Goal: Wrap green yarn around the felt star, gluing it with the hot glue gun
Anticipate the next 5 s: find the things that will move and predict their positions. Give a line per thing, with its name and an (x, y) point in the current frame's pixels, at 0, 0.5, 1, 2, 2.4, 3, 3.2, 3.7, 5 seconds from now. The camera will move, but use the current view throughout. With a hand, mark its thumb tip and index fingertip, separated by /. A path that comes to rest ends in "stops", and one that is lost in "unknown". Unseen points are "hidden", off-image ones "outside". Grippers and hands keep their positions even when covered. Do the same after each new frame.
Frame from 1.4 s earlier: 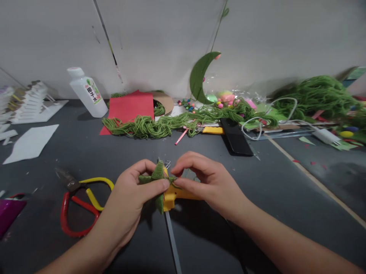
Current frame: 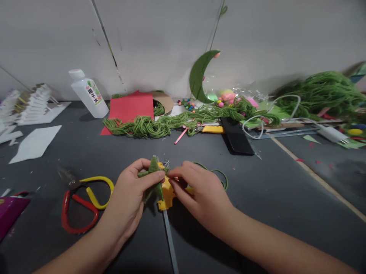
green yarn-wrapped star: (154, 174) (158, 179) (166, 179) (156, 169) (155, 171) (166, 184) (160, 177) (125, 149) (157, 173)
loose green yarn strand: (212, 171) (184, 182) (182, 183) (179, 180) (175, 180) (186, 166) (188, 162) (194, 154) (202, 162)
left hand: (168, 171)/(159, 169) (168, 181)/(165, 181) (177, 190)/(175, 178) (169, 175)/(166, 178) (165, 176)/(163, 176) (175, 191)/(176, 192) (170, 183)/(172, 183) (139, 153)/(138, 153) (166, 169)/(161, 172)
right hand: (173, 179)/(168, 182) (175, 179)/(172, 185) (179, 182)/(182, 185) (173, 179)/(172, 188) (174, 188)/(170, 188) (179, 181)/(186, 189) (174, 178)/(178, 189) (196, 143)/(197, 149) (176, 173)/(172, 178)

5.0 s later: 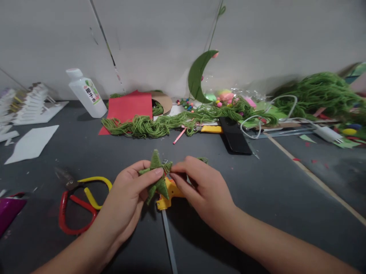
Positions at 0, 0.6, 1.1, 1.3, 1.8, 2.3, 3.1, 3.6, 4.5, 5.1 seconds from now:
green yarn-wrapped star: (156, 173) (159, 176) (171, 192) (167, 183) (155, 172) (163, 179) (161, 178) (160, 175) (152, 163) (149, 166)
loose green yarn strand: (201, 161) (199, 161) (198, 162) (198, 163) (198, 164) (190, 196) (190, 194) (189, 193) (186, 193) (196, 168)
left hand: (165, 169)/(160, 171) (166, 175)/(161, 180) (179, 194)/(175, 199) (174, 185)/(169, 183) (162, 171)/(157, 175) (165, 182)/(163, 186) (169, 177)/(165, 179) (169, 175)/(165, 176) (160, 163)/(159, 163) (159, 165)/(155, 165)
right hand: (175, 173)/(171, 178) (174, 179)/(168, 180) (180, 188)/(187, 192) (174, 178)/(178, 186) (173, 183)/(168, 185) (176, 178)/(175, 184) (171, 186)/(173, 196) (173, 176)/(175, 181) (172, 170)/(165, 168) (169, 180)/(165, 183)

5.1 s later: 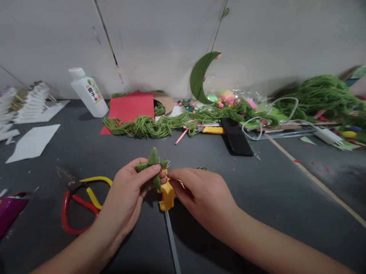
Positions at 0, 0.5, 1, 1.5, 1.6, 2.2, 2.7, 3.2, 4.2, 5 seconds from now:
green yarn-wrapped star: (153, 167) (164, 177) (170, 180) (158, 172) (158, 171) (171, 181) (179, 188) (171, 180) (166, 179) (176, 189)
loose green yarn strand: (200, 169) (201, 181) (195, 197) (183, 182) (181, 179) (199, 192) (195, 200) (196, 194) (197, 182) hidden
left hand: (163, 165)/(159, 166) (172, 179)/(168, 182) (177, 182)/(174, 176) (166, 169)/(161, 170) (166, 170)/(161, 170) (178, 184)/(174, 181) (184, 199)/(183, 186) (178, 185)/(171, 173) (173, 185)/(165, 172) (183, 196)/(175, 182)
right hand: (173, 181)/(169, 184) (178, 175)/(176, 180) (176, 176)/(180, 178) (177, 183)/(170, 183) (178, 183)/(171, 183) (183, 177)/(183, 184) (186, 184)/(191, 189) (177, 173)/(183, 182) (179, 178)/(178, 182) (181, 178)/(183, 187)

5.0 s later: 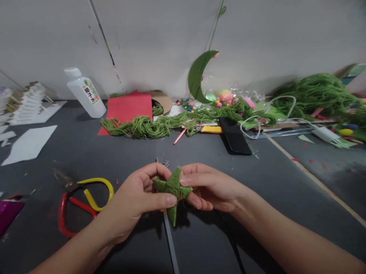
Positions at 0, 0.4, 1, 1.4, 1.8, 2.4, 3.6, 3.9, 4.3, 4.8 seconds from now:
green yarn-wrapped star: (173, 190) (172, 192) (157, 170) (159, 176) (157, 176) (161, 178) (163, 182) (168, 184) (170, 184) (158, 173)
loose green yarn strand: hidden hidden (183, 184) (183, 176) (174, 180) (191, 185) (191, 184) (190, 192) (191, 190) (192, 186)
left hand: (180, 197)/(172, 183) (179, 198)/(171, 182) (164, 172)/(153, 164) (165, 178)/(153, 170) (163, 176)/(156, 166) (165, 181)/(156, 173) (169, 186)/(159, 177) (174, 189)/(163, 180) (176, 190)/(163, 179) (163, 175)/(152, 168)
right hand: (178, 179)/(180, 188) (173, 177)/(182, 186) (175, 180)/(170, 183) (176, 184)/(169, 186) (179, 187)/(170, 191) (176, 180)/(170, 184) (177, 178)/(174, 184) (180, 179)/(180, 185) (176, 178)/(179, 186) (174, 189)/(171, 190)

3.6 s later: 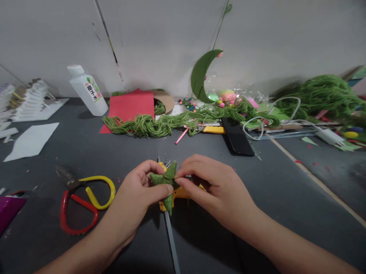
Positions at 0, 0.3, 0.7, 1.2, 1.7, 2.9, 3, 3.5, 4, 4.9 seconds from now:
green yarn-wrapped star: (166, 181) (171, 184) (173, 184) (161, 172) (169, 181) (163, 174) (164, 178) (173, 185) (176, 188) (132, 151)
loose green yarn strand: (195, 184) (194, 193) (195, 190) (196, 186) (197, 183) hidden hidden (205, 201) (203, 213) (197, 159)
left hand: (172, 186)/(162, 177) (177, 189)/(165, 179) (180, 190)/(166, 178) (166, 175)/(155, 167) (177, 186)/(164, 175) (168, 178)/(155, 168) (170, 180)/(158, 170) (178, 191)/(167, 177) (183, 197)/(174, 183) (141, 150)/(136, 149)
right hand: (180, 178)/(178, 184) (183, 179)/(184, 185) (180, 177)/(182, 186) (177, 189)/(174, 190) (182, 175)/(181, 182) (175, 189)/(173, 191) (179, 182)/(175, 186) (182, 180)/(184, 186) (179, 182)/(187, 187) (212, 159)/(201, 146)

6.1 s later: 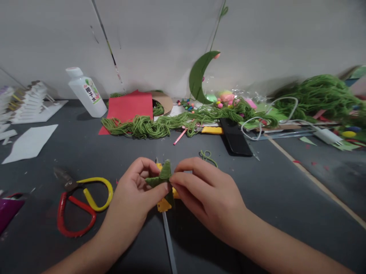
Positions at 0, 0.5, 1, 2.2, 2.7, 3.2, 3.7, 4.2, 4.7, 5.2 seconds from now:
green yarn-wrapped star: (163, 180) (170, 183) (179, 202) (156, 177) (167, 188) (183, 206) (168, 183) (161, 178) (160, 182) (159, 176)
left hand: (171, 181)/(156, 174) (178, 188)/(168, 171) (186, 206)/(177, 197) (163, 175)/(160, 179) (177, 189)/(175, 187) (190, 212)/(189, 218) (173, 181)/(171, 179) (166, 178)/(159, 182) (167, 179)/(166, 184) (171, 182)/(170, 180)
right hand: (179, 181)/(171, 184) (180, 177)/(182, 182) (178, 191)/(184, 196) (176, 189)/(174, 196) (179, 181)/(175, 185) (186, 203)/(193, 205) (176, 178)/(178, 186) (180, 184)/(173, 188) (177, 185)/(176, 190) (176, 185)/(172, 187)

